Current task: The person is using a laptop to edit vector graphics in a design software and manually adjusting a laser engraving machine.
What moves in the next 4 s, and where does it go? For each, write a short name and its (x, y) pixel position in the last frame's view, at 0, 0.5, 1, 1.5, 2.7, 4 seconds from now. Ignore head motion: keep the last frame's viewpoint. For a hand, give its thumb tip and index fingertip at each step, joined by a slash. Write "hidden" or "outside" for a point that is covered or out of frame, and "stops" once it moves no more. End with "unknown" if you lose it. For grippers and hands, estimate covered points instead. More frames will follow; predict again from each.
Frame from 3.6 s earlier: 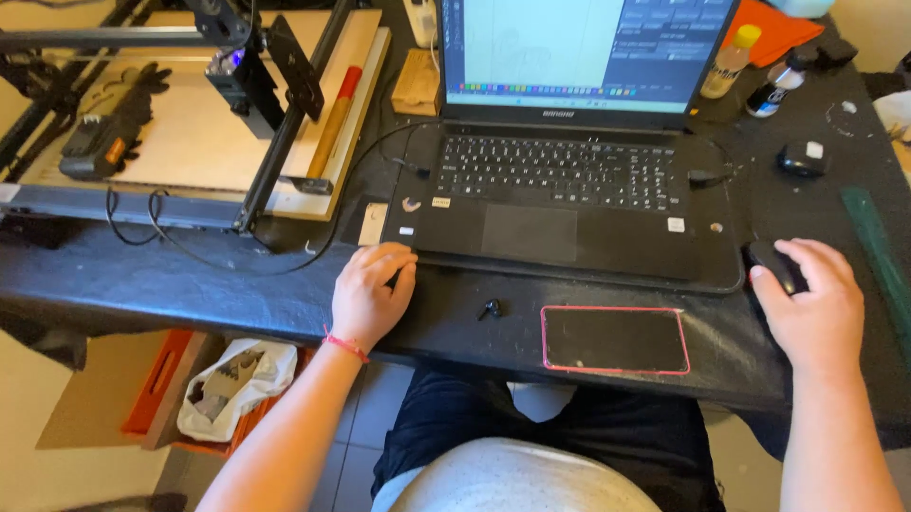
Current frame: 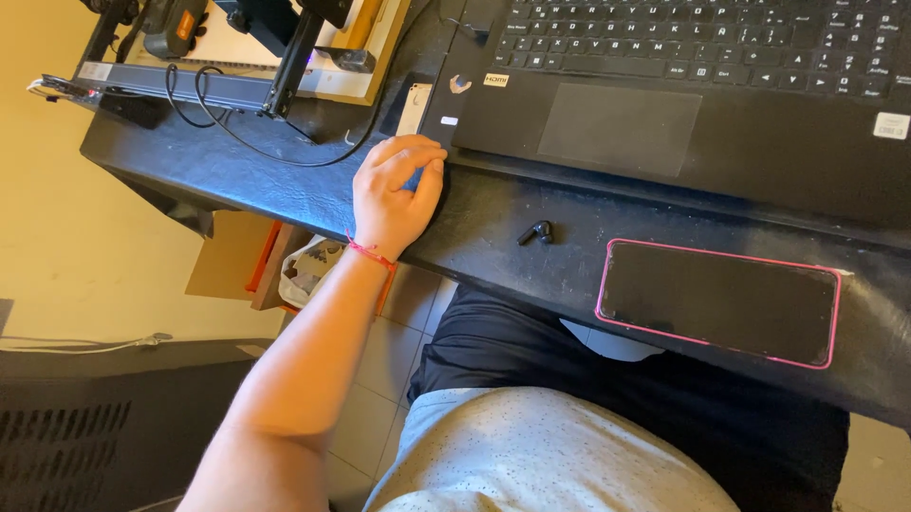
left hand: (436, 156)/(444, 154) (439, 153)/(448, 152) (433, 153)/(445, 152) (424, 162)/(437, 160) stops

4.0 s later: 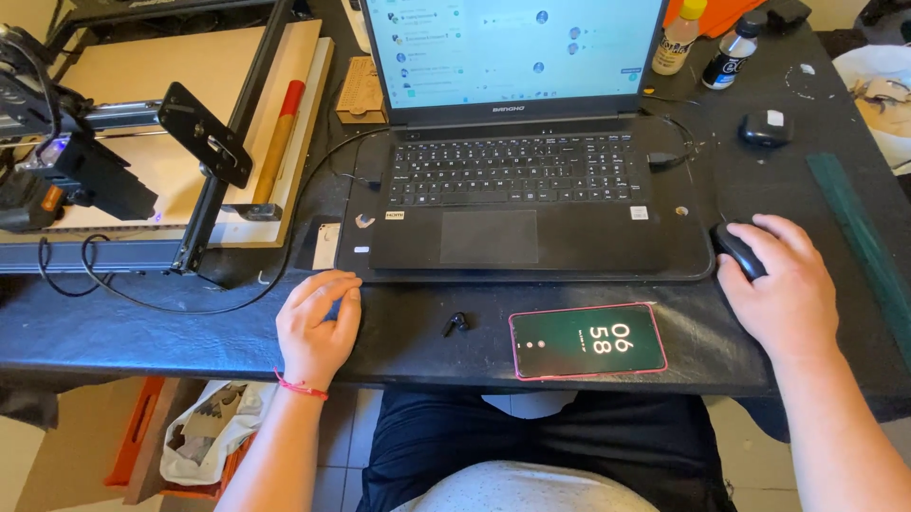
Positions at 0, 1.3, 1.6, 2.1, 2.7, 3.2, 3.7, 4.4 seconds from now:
right hand: (729, 261)/(731, 229) (731, 259)/(738, 229) (732, 259)/(739, 229) (738, 257)/(743, 228) (738, 257)/(756, 213) (732, 261)/(747, 221) (726, 260)/(734, 224) (734, 259)/(738, 228)

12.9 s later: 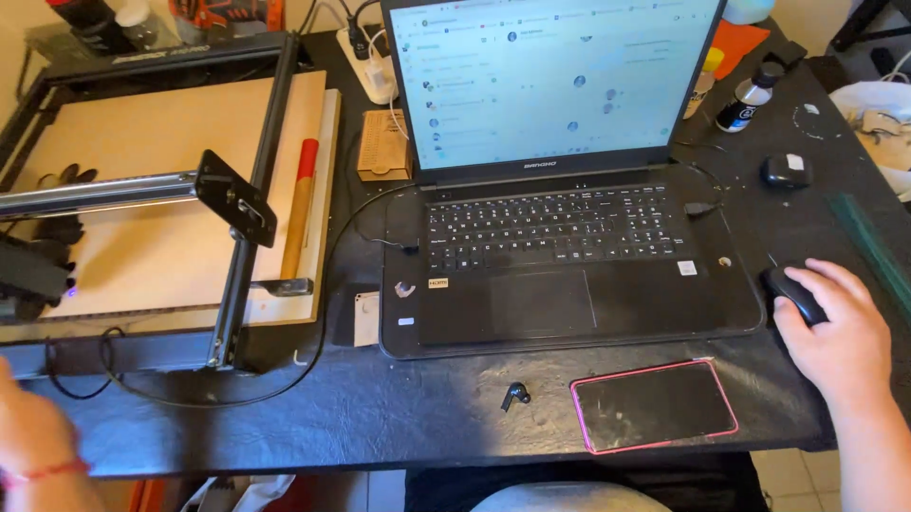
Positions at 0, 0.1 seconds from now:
left hand: (46, 405)/(25, 400) (33, 388)/(11, 374)

